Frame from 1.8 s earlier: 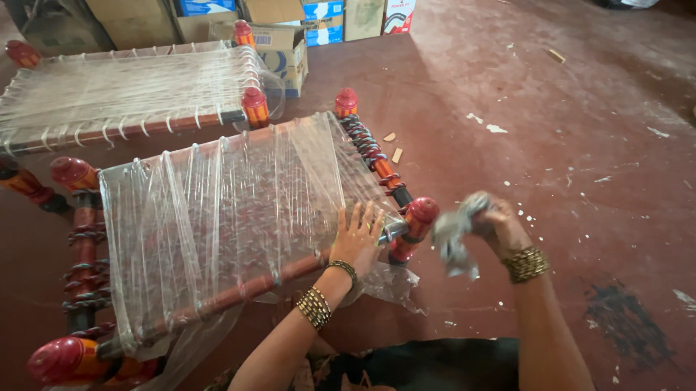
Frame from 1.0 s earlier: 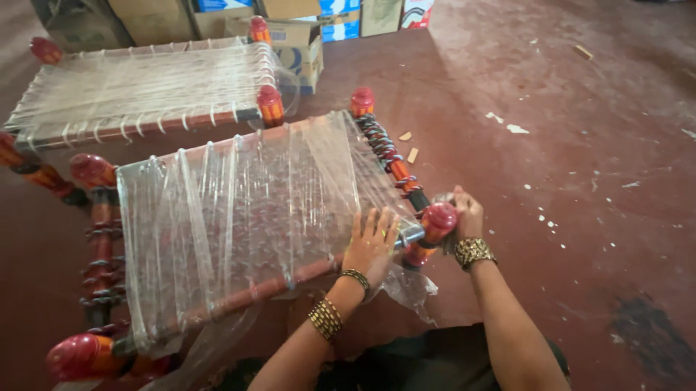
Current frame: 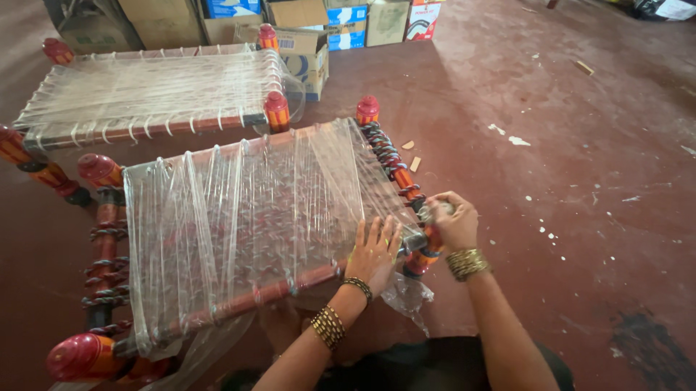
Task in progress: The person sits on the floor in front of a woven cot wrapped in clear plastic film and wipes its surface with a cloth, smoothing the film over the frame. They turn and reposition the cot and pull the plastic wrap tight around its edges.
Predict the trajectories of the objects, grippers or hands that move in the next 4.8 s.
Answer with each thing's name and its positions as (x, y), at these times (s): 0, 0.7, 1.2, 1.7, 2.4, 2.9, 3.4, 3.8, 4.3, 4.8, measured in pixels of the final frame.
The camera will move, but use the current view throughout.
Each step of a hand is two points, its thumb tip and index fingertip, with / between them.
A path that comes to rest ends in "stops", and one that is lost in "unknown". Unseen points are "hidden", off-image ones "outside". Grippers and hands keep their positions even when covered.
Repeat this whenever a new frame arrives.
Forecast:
grey wiping cloth: (437, 211) (461, 231) (468, 244) (408, 262) (377, 242) (356, 231) (442, 201) (456, 199) (457, 217) (392, 233)
left hand: (397, 256)/(398, 224) (391, 250)/(399, 221) (393, 264)/(398, 227) (392, 274)/(399, 234) (364, 230)/(373, 217) (331, 215)/(346, 205) (335, 218)/(349, 207) stops
right hand: (433, 202)/(434, 202) (452, 223)/(471, 215) (461, 225)/(445, 226) (429, 233)/(404, 237) (396, 224)/(385, 226) (362, 250)/(362, 219) (432, 221)/(430, 202) (457, 188)/(454, 206) (416, 226)/(418, 217) (355, 252)/(357, 236)

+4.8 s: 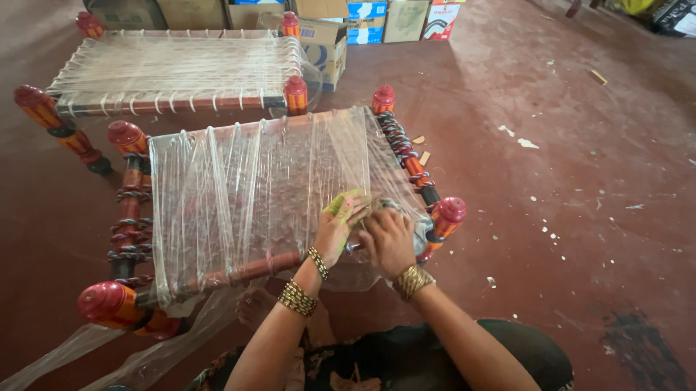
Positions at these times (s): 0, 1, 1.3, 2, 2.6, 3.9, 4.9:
grey wiping cloth: (400, 219) (393, 216) (372, 208) (364, 195) (370, 206) (414, 161) (430, 188)
left hand: (348, 201)/(360, 192) (356, 205)/(366, 193) (356, 205)/(366, 196) (377, 260)/(371, 212) (376, 245)/(355, 199) (378, 251)/(357, 205) (372, 234)/(354, 196)
right hand: (363, 235)/(366, 220) (395, 213)/(392, 212) (361, 234)/(357, 212) (353, 205)/(349, 179) (368, 207)/(367, 182) (420, 153)/(431, 166) (406, 213)/(412, 215)

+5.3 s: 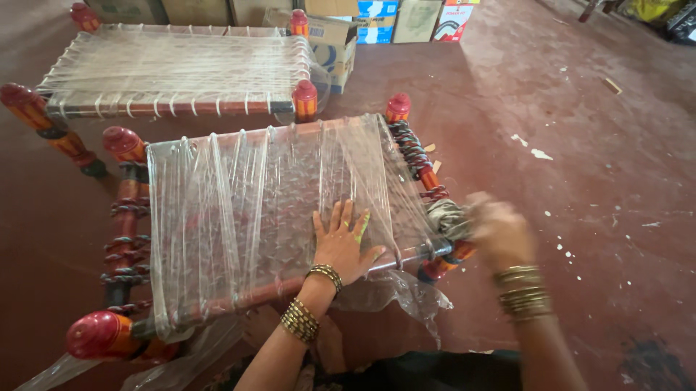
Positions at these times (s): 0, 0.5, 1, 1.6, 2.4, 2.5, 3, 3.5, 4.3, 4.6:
grey wiping cloth: (449, 219) (458, 206) (462, 215) (464, 212) (462, 209) (474, 208) (494, 238) (478, 223) (401, 246) (416, 229)
left hand: (382, 249)/(364, 208) (382, 250)/(364, 209) (382, 249)/(364, 208) (382, 250)/(365, 210) (382, 248)/(365, 208) (382, 248)/(365, 208) (383, 247)/(365, 208) (384, 248)/(366, 205) (371, 239)/(368, 207) (370, 238)/(368, 209)
right hand: (467, 211)/(478, 200) (474, 215)/(460, 213) (473, 214)/(479, 205) (485, 201)/(474, 199) (475, 204)/(480, 202) (491, 205)/(485, 204) (490, 224)/(475, 227) (464, 226)/(489, 217) (402, 262)/(395, 251) (422, 246)/(412, 230)

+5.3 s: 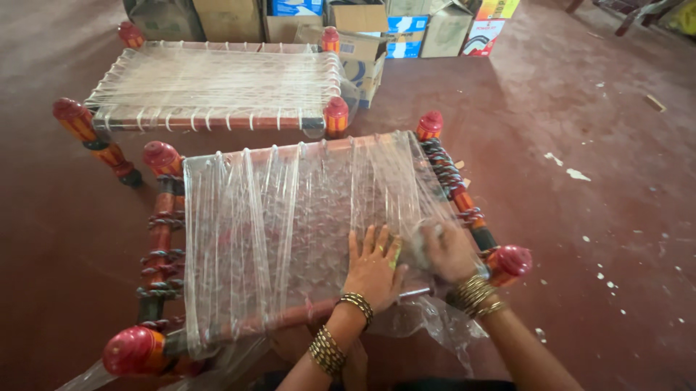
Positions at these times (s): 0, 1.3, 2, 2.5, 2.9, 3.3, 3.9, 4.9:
grey wiping cloth: (424, 241) (478, 230) (501, 228) (500, 237) (456, 243) (423, 228) (406, 197) (411, 247)
left hand: (403, 267)/(396, 235) (401, 261)/(394, 230) (399, 262)/(392, 231) (400, 260)/(393, 230) (402, 260)/(393, 228) (402, 264)/(393, 232) (403, 268)/(385, 229) (344, 231)/(322, 201)
right hand: (425, 230)/(428, 237) (502, 240)/(493, 214) (520, 229)/(504, 228) (490, 245)/(494, 231) (440, 259)/(436, 235) (401, 259)/(402, 226) (384, 216)/(385, 186) (417, 219)/(404, 199)

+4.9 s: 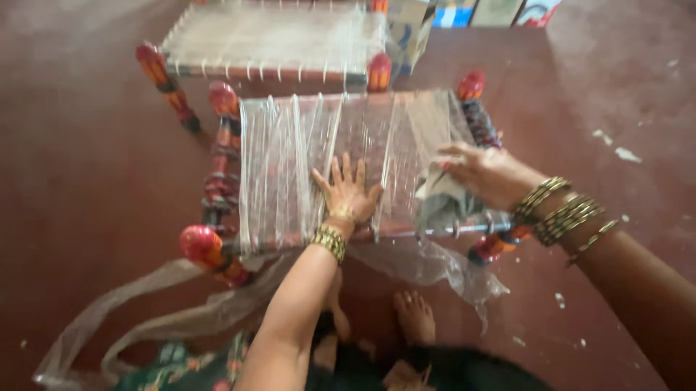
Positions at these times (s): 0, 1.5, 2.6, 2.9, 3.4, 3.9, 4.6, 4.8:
grey wiping cloth: (443, 198) (440, 134) (311, 120) (329, 118) (460, 130) (333, 115) (386, 127) (389, 165)
left hand: (379, 187)/(361, 158) (347, 168)/(327, 139) (345, 177)/(330, 146) (346, 170)/(331, 142) (346, 166)/(330, 142) (334, 164)/(308, 128) (339, 164)/(318, 139) (340, 161)/(320, 142)
right hand: (452, 170)/(441, 153) (416, 161)/(426, 143) (308, 136)/(306, 117) (348, 142)/(340, 119) (464, 147)/(468, 134) (312, 125)/(302, 111) (394, 159)/(383, 145) (396, 195)/(383, 180)

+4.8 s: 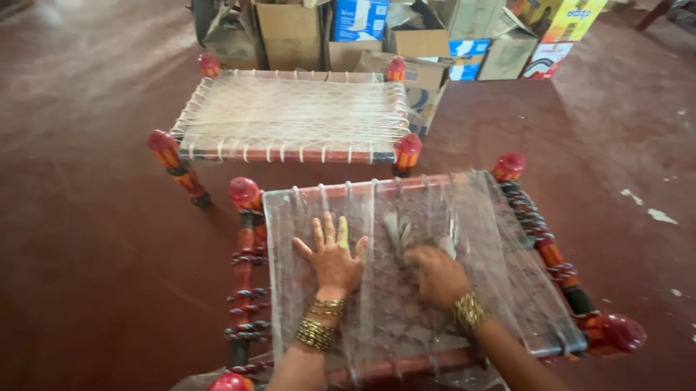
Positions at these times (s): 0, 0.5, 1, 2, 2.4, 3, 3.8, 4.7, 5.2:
grey wiping cloth: (415, 239) (455, 326) (563, 303) (554, 278) (547, 326) (577, 308) (509, 310) (377, 296) (380, 336)
right hand: (425, 272)/(409, 255) (483, 358)/(465, 339) (576, 321)/(564, 301) (581, 270)/(583, 268) (541, 342)/(552, 331) (617, 288)/(614, 283) (444, 327)/(451, 307) (363, 324)/(374, 308) (393, 345)/(395, 327)

